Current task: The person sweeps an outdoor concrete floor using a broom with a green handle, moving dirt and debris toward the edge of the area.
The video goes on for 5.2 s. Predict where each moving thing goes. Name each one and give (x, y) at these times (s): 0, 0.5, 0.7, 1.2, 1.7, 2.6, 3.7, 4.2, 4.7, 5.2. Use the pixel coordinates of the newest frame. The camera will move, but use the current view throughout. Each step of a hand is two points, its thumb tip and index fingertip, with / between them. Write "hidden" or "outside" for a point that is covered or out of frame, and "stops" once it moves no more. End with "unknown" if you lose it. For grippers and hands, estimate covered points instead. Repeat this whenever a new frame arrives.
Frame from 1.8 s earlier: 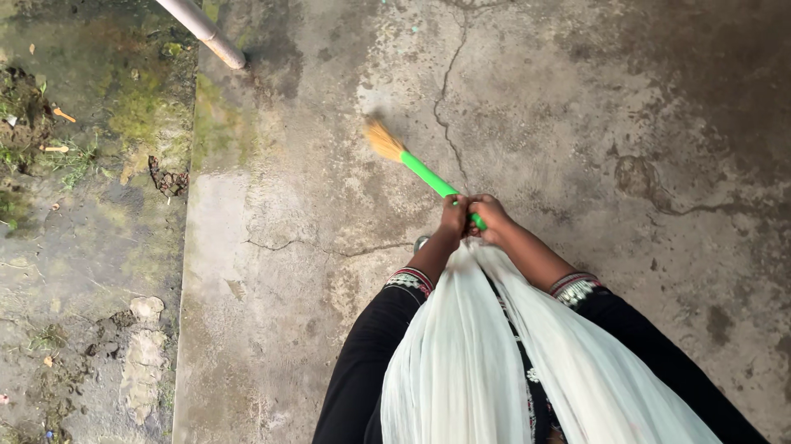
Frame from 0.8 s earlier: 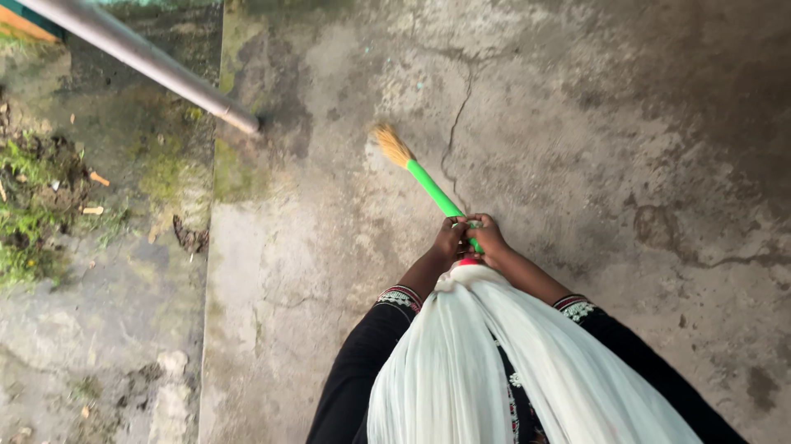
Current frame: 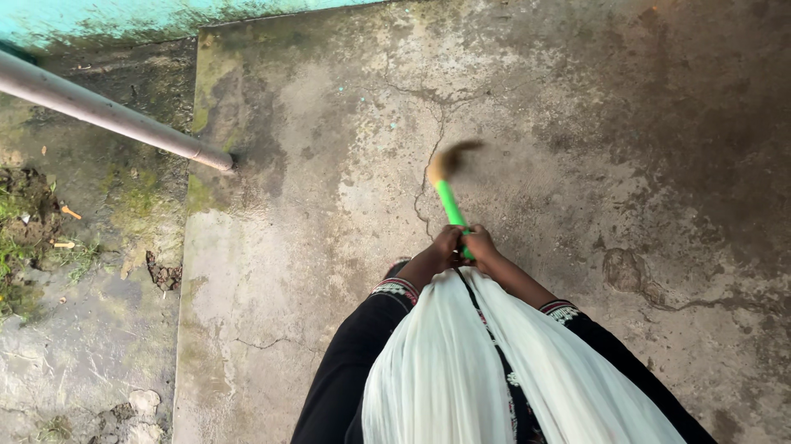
green-handled straw broom: (447, 200) (448, 128) (472, 113) (384, 77) (437, 46) (318, 53) (370, 150) (515, 269) (503, 262) (588, 339)
left hand: (461, 229)/(466, 231) (475, 178)/(471, 174) (475, 148)/(479, 151) (431, 110)/(431, 112) (435, 72)/(442, 76) (382, 44)/(387, 46) (418, 134)/(418, 126) (489, 219)/(490, 212) (500, 228)/(500, 222) (552, 296)/(544, 290)
right hand: (460, 236)/(461, 230) (472, 191)/(478, 176) (470, 159)/(477, 151) (428, 117)/(432, 110) (435, 86)/(447, 82) (394, 67)/(386, 63) (431, 145)/(421, 137) (504, 207)/(494, 216) (516, 223)/(518, 221) (555, 283)/(546, 292)

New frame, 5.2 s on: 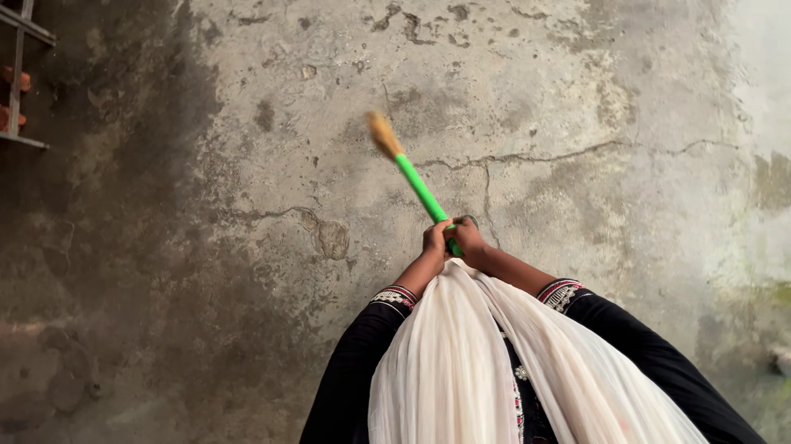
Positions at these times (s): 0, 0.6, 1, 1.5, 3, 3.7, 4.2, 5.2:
green-handled straw broom: (417, 183) (507, 149) (451, 128) (524, 113) (555, 126) (595, 293) (570, 254) (581, 305)
left hand: (449, 221)/(452, 226) (491, 184)/(494, 195) (471, 166)/(471, 174) (503, 143)/(502, 153) (542, 163)/(529, 170) (534, 272)/(526, 264) (522, 256)/(520, 246) (539, 288)/(536, 278)
right hand: (446, 233)/(449, 223) (474, 190)/(474, 193) (463, 176)/(469, 169) (489, 144)/(487, 146) (521, 163)/(532, 172) (533, 261)/(536, 261) (538, 236)/(539, 235) (551, 274)/(552, 274)

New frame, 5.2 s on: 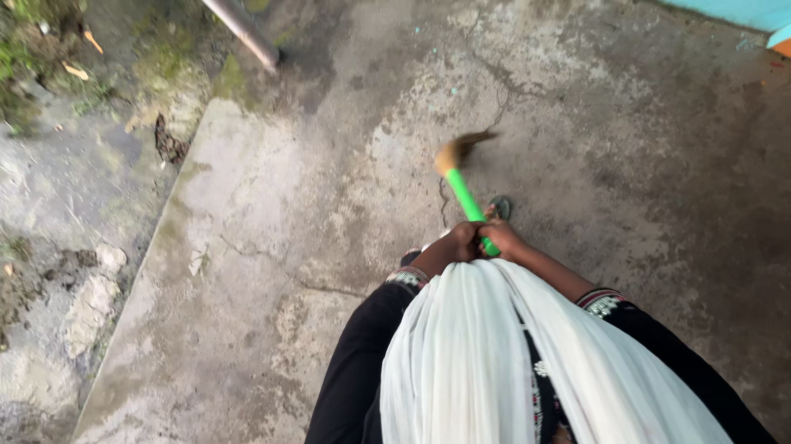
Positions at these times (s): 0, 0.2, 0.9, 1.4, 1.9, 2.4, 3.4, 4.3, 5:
green-handled straw broom: (462, 192) (437, 161) (574, 115) (525, 73) (547, 33) outside outside (464, 27) (501, 129)
left hand: (492, 222)/(491, 232) (489, 196)/(494, 206) (588, 155)/(587, 165) (573, 126)/(579, 134) (585, 72)/(585, 86) (554, 43)/(561, 54) outside (541, 7)/(550, 9) (538, 74)/(557, 70)
right hand: (477, 230)/(473, 229) (481, 213)/(478, 200) (568, 161)/(567, 154) (567, 141)/(565, 131) (570, 78)/(562, 76) (559, 50)/(551, 41) outside (561, 13)/(543, 7) (559, 87)/(543, 87)

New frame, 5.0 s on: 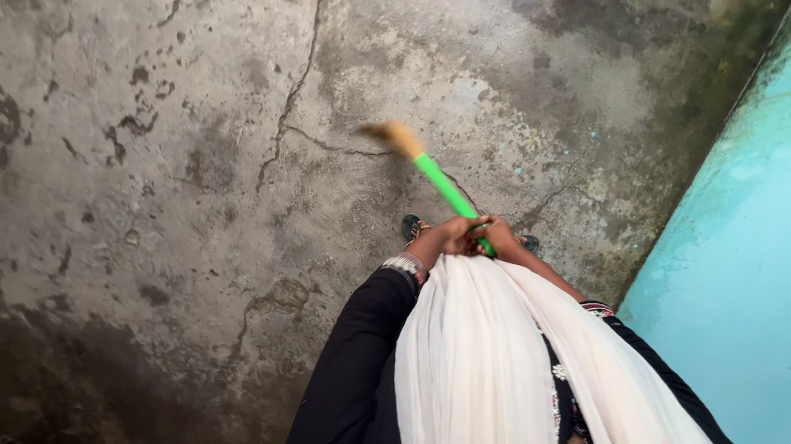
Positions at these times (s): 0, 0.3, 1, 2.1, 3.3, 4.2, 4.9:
green-handled straw broom: (438, 178) (457, 137) (343, 211) (292, 111) (192, 4) outside outside
left hand: (487, 215)/(488, 234) (477, 198)/(477, 210) (399, 212)/(409, 221) (323, 138)/(335, 142) (218, 60)/(233, 66) (186, 42)/(192, 53) outside
right hand: (473, 236)/(478, 224) (457, 212)/(475, 198) (395, 233)/(396, 234) (320, 154)/(320, 155) (216, 77)/(231, 64) (180, 57)/(183, 57) (132, 10)/(148, 6)

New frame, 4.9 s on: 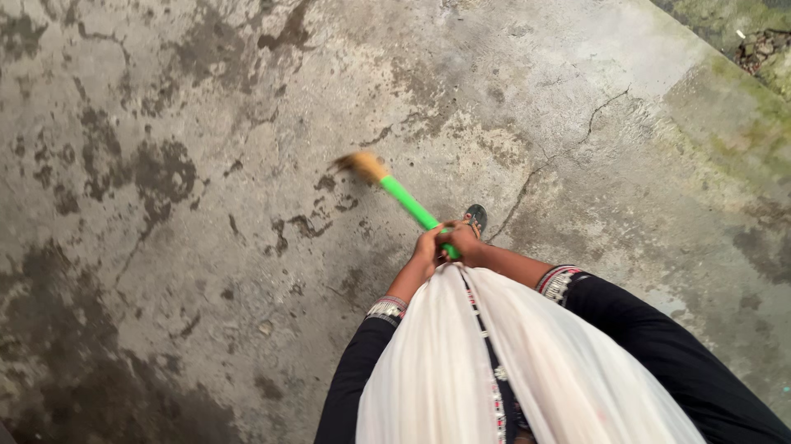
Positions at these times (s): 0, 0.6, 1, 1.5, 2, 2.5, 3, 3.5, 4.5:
green-handled straw broom: (404, 199) (486, 94) (539, 79) (576, 230) (552, 246) (628, 334) (571, 358) (626, 380) outside
left hand: (440, 223)/(446, 235) (483, 156)/(478, 164) (513, 147)/(508, 153) (513, 245)/(510, 253) (526, 274)/(515, 274) (551, 333)/(543, 330) (527, 353)/(518, 358) (557, 380)/(550, 377) outside/(621, 438)
right hand: (436, 242)/(439, 228) (473, 167)/(486, 154) (497, 155)/(515, 149) (508, 231)/(507, 228) (524, 255)/(518, 256) (532, 320)/(542, 327) (525, 345)/(530, 352) (542, 369)/(550, 377) (635, 433)/(644, 441)

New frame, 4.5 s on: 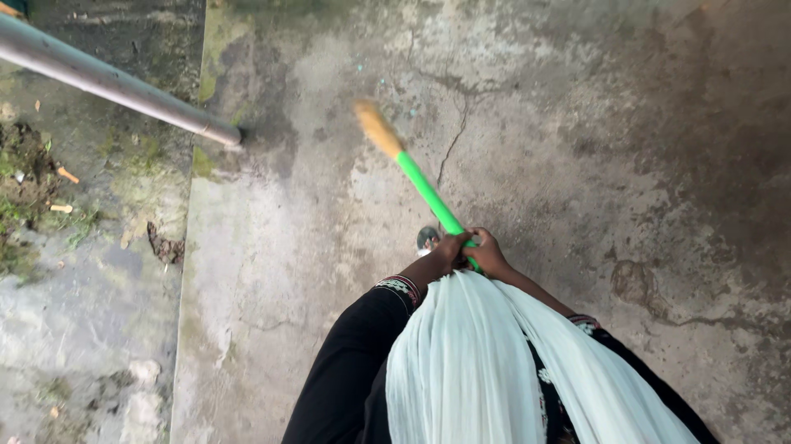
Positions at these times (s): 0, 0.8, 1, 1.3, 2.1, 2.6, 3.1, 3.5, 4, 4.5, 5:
green-handled straw broom: (420, 183) (396, 128) (414, 66) (503, 20) outside outside outside outside (375, 47) (479, 77) (443, 85)
left hand: (471, 233)/(472, 244) (448, 149)/(456, 159) (470, 102)/(479, 112) (522, 61)/(523, 75) (535, 20)/(538, 36) outside outside outside outside (451, 35)/(458, 28) (470, 44)/(462, 57)
right hand: (459, 250)/(461, 229) (446, 164)/(444, 152) (467, 122)/(467, 110) (512, 74)/(520, 66) (523, 29)/(530, 23) outside outside outside outside (468, 24)/(470, 23) (486, 50)/(479, 54)

